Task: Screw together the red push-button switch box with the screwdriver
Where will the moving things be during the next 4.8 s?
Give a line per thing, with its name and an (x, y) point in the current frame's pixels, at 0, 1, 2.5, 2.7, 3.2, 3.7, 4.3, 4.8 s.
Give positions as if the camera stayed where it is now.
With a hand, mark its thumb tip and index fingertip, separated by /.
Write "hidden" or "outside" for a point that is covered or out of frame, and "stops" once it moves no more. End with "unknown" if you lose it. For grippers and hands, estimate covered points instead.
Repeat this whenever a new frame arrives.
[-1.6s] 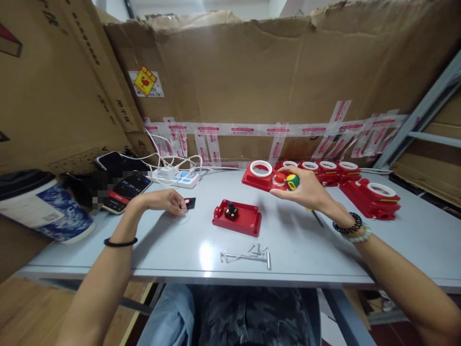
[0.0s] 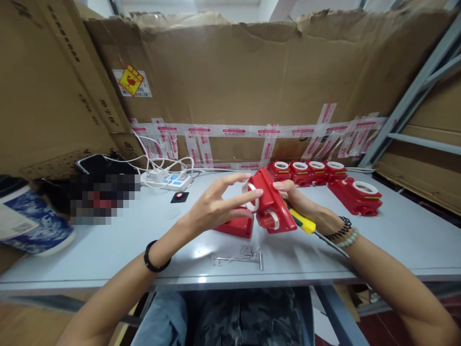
red switch box cover: (270, 203) (261, 211) (255, 191) (258, 188) (247, 206) (254, 192) (254, 193) (260, 185)
white plastic ring: (250, 197) (243, 198) (245, 186) (245, 189) (234, 200) (241, 193) (158, 193) (159, 199)
yellow and green screwdriver: (308, 226) (300, 239) (283, 202) (284, 204) (276, 206) (280, 203) (281, 202) (284, 205)
left hand: (251, 212)/(259, 194) (246, 220)/(257, 191) (243, 210)/(250, 183) (242, 208)/(247, 181) (231, 183)/(239, 205) (243, 212)/(245, 180) (175, 196)/(168, 187) (205, 207)/(207, 175)
right hand: (271, 177)/(262, 208) (262, 198)/(252, 221) (254, 210)/(261, 175) (255, 213)/(258, 177) (254, 213)/(254, 183) (252, 216)/(256, 176) (258, 211)/(259, 176) (253, 213)/(252, 182)

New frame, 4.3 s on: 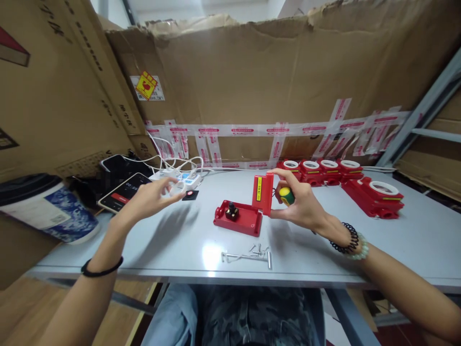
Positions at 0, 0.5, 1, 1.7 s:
red switch box cover: (263, 192) (269, 184) (254, 205) (244, 213)
white plastic ring: (171, 190) (172, 196) (174, 204) (174, 204)
yellow and green screwdriver: (291, 202) (294, 205) (307, 226) (275, 215)
left hand: (186, 194)/(180, 185) (215, 205)/(217, 173) (252, 191)/(254, 182) (248, 213)/(244, 200)
right hand: (267, 210)/(268, 175) (262, 212)/(261, 182) (262, 207)/(254, 200) (258, 231)/(258, 205)

